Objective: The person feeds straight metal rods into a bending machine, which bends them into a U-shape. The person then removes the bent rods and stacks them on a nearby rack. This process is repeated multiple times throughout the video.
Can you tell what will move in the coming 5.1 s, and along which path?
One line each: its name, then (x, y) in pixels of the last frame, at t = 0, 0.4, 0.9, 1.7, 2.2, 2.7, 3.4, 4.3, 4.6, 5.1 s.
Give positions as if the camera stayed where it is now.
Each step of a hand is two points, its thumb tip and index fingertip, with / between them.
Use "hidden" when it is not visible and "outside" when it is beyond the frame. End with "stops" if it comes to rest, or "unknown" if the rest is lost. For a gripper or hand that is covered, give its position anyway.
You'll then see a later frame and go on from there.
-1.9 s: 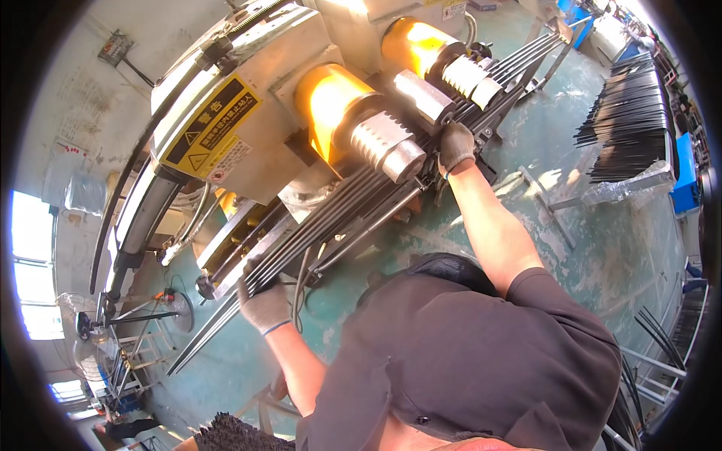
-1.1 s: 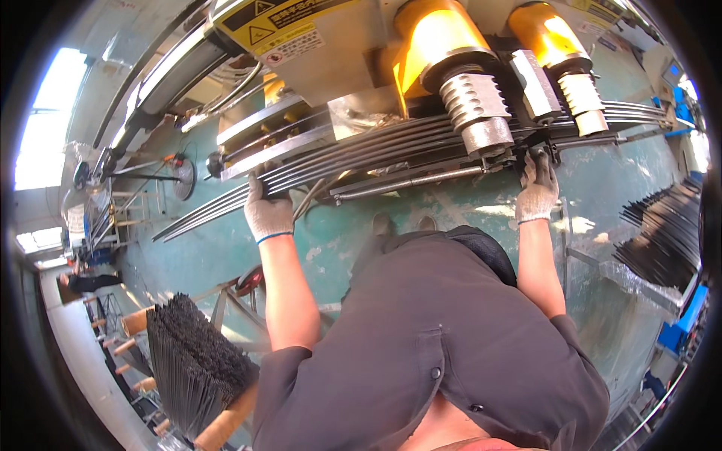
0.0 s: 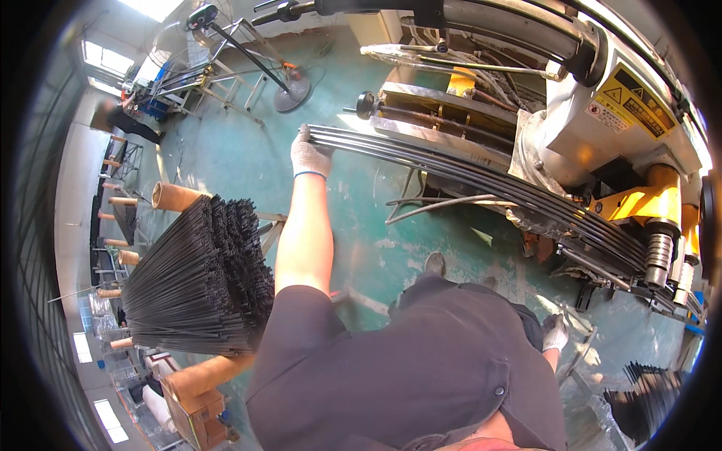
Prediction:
bundle of dark metal rods: (530, 196) (512, 190) (515, 199) (603, 230) (621, 240) (621, 240) (625, 240) (630, 231) (642, 228) (660, 279)
left hand: (303, 126)/(312, 126) (317, 127)/(313, 120) (313, 128)/(311, 119) (285, 131)/(304, 122) (423, 212)/(437, 212) (465, 192)/(474, 196) (474, 212)/(477, 201) (676, 127)/(657, 88) unknown
right hand: (561, 314)/(555, 315) (564, 315)/(557, 317) (559, 310)/(553, 312) (553, 304)/(546, 307) (572, 293)/(573, 293) (571, 311)/(567, 314) (646, 292)/(643, 285) (656, 261)/(656, 252) (647, 246)/(649, 235) (650, 249)/(651, 238)

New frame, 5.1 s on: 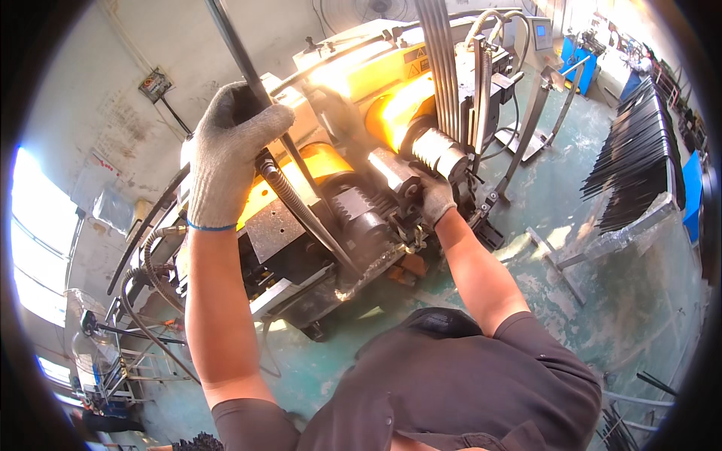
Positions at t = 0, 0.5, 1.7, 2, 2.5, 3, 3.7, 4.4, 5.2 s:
bundle of dark metal rods: (400, 203) (397, 206) (394, 212) (395, 210) (395, 207) (400, 205) (437, 300) (437, 442) hidden
left hand: (284, 109)/(272, 98) (285, 107)/(271, 97) (222, 27)/(228, 29) (227, 78)/(233, 83) (274, 60)/(249, 59) (283, 67)/(271, 57) outside unknown
right hand: (413, 178)/(408, 171) (411, 179)/(406, 169) (412, 171)/(408, 166) (419, 180)/(414, 173) (420, 185)/(415, 175) (425, 174)/(417, 170) (437, 200)/(427, 189) outside/(333, 442) unknown

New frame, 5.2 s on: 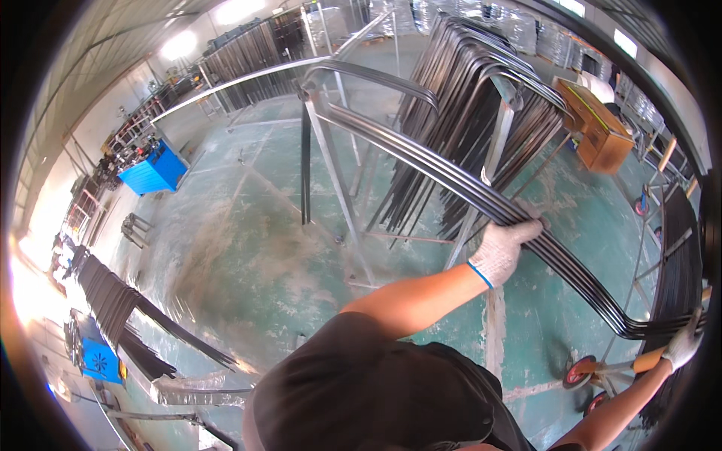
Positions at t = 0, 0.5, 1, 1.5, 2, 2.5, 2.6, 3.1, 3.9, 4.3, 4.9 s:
bundle of dark metal rods: (615, 318) (624, 282) (565, 115) (325, 71) (311, 84) (329, 131) (341, 102) hidden hidden hidden hidden
left hand: (538, 229)/(537, 214) (503, 187)/(503, 179) (398, 162)/(405, 160) (347, 170)/(346, 166) (347, 174)/(346, 163) (362, 241)/(360, 238) (375, 250)/(374, 248) (432, 276)/(432, 275) (594, 392)/(596, 390) (652, 385)/(654, 384) (660, 382)/(661, 380)

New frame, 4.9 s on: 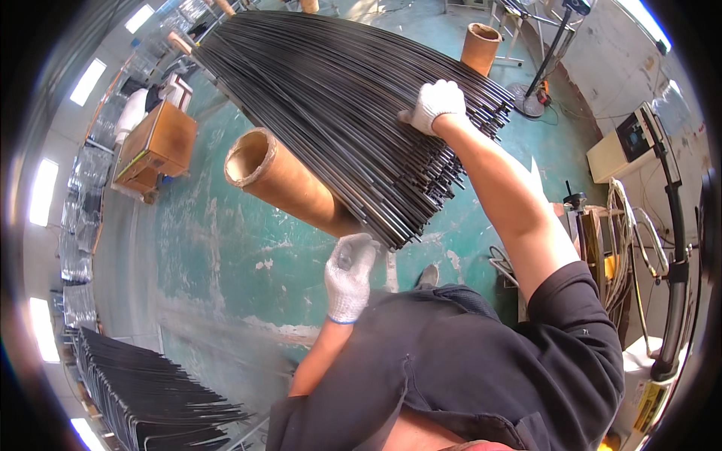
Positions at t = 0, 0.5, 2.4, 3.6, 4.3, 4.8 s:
bundle of dark metal rods: hidden (349, 81) (344, 121) (512, 436) (561, 447) (573, 429)
left hand: (370, 249)/(369, 238) (379, 240)/(379, 231) (391, 286)/(395, 279) (545, 373)/(545, 371) (606, 331)/(606, 334) (600, 359)/(600, 364)
right hand: (403, 116)/(430, 100) (410, 131)/(428, 120) (441, 214)/(456, 203) outside outside outside

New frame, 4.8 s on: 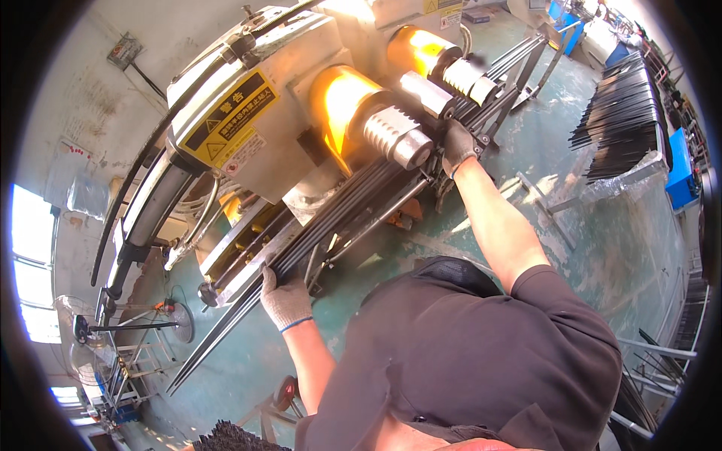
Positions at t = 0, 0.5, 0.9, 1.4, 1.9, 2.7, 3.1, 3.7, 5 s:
bundle of dark metal rods: (361, 189) (367, 189) (366, 194) (364, 193) (310, 233) (288, 255) (317, 234) (385, 196) (352, 183)
left hand: (263, 269)/(270, 254) (234, 284)/(241, 274) (240, 288)/(244, 276) (285, 246)/(296, 236) (215, 333)/(219, 312) (180, 364)/(182, 354) (184, 362)/(188, 352) (222, 361)/(233, 351) (270, 281)/(277, 265)
right hand: (443, 123)/(436, 122) (444, 124)/(435, 126) (474, 143)/(464, 142) (464, 170)/(461, 175) (474, 210)/(474, 217) (449, 245)/(451, 249) (456, 249)/(455, 252) (441, 235)/(444, 240) (458, 129)/(453, 128)

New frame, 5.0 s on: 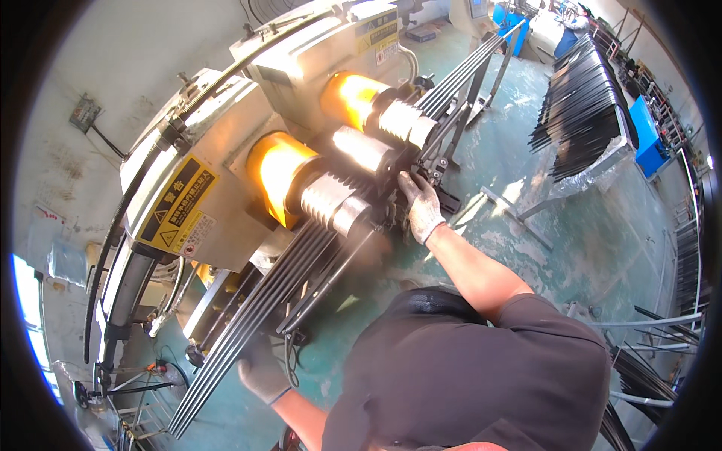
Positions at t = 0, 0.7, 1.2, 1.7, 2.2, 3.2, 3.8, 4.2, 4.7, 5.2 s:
bundle of dark metal rods: (310, 242) (291, 255) (289, 241) (351, 197) (356, 197) (360, 206) (356, 203) (358, 198) (356, 200) (370, 186)
left hand: (248, 349)/(252, 333) (165, 359)/(172, 339) (102, 223)/(96, 209) (240, 44)/(212, 50) (248, 38)/(214, 53) (175, 26)/(180, 28) (161, 94)/(165, 95) (251, 41)/(221, 41) (216, 61)/(212, 70) (205, 142)/(196, 128)
right hand: (403, 176)/(400, 172) (382, 164)/(379, 163) (368, 158)/(362, 155) (368, 164)/(364, 151) (375, 166)/(370, 143) (370, 148)/(370, 147) (379, 172)/(368, 167) (384, 173)/(370, 165) (380, 172)/(368, 168) (390, 171)/(380, 163)

